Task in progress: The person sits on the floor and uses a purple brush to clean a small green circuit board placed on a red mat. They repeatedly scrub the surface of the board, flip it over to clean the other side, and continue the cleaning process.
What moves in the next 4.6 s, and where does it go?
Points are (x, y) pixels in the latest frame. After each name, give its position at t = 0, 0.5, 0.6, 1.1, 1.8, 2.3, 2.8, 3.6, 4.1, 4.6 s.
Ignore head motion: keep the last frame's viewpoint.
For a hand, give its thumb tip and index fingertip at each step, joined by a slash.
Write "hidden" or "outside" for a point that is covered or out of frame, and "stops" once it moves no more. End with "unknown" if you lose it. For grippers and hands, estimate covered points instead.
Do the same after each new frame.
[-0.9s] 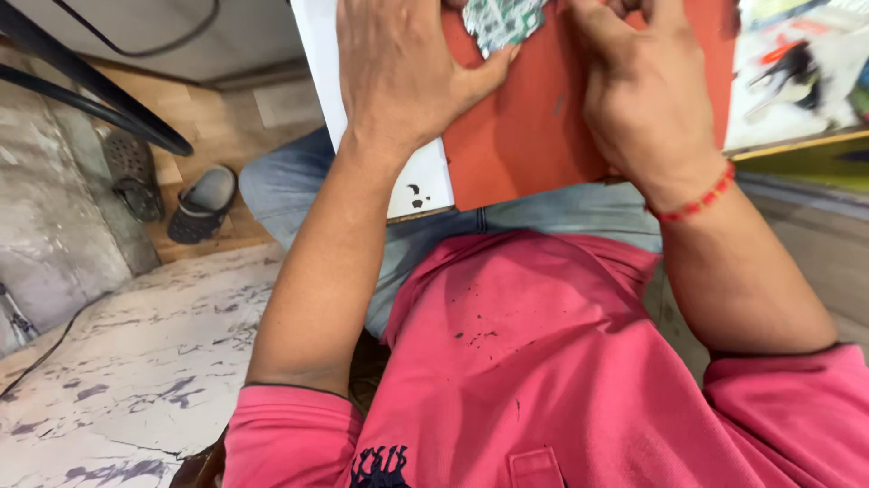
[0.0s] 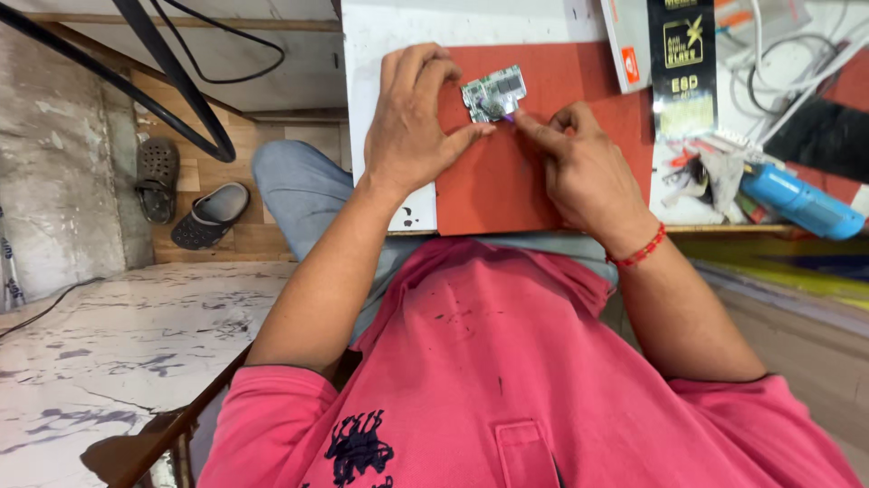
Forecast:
purple toothbrush: (523, 126) (525, 92) (521, 115) (533, 77) (539, 81) (554, 74) (534, 77) hidden hidden hidden
small green circuit board: (493, 95) (485, 88) (495, 86) (491, 78) (500, 76) (506, 70) (494, 75) (503, 81) stops
left hand: (487, 130)/(456, 76) (484, 125)/(459, 80) (484, 122)/(460, 74) (487, 115)/(462, 70) (494, 108)/(472, 64) (491, 111)/(471, 64) (485, 113)/(466, 67) (488, 117)/(472, 68) (487, 121)/(467, 72) (488, 111)/(469, 59)
right hand: (541, 135)/(510, 99) (550, 130)/(520, 84) (549, 134)/(515, 88) (567, 127)/(530, 78) (573, 120)/(545, 76) (573, 128)/(536, 80) (548, 132)/(513, 88) (550, 129)/(515, 85) (549, 130)/(510, 88) (556, 131)/(520, 88)

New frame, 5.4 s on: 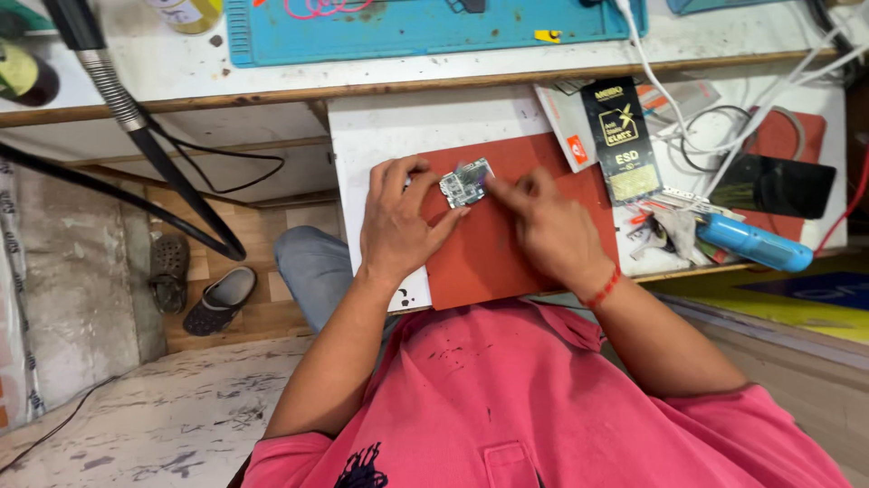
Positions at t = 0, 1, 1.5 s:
purple toothbrush: (497, 187) (498, 187) (536, 234)
small green circuit board: (466, 183) (463, 193) (461, 205)
left hand: (460, 214)/(438, 180) (459, 218)/(435, 184) (469, 232)/(442, 189)
right hand: (516, 218)/(480, 183) (514, 222)/(479, 187) (552, 226)/(556, 202)

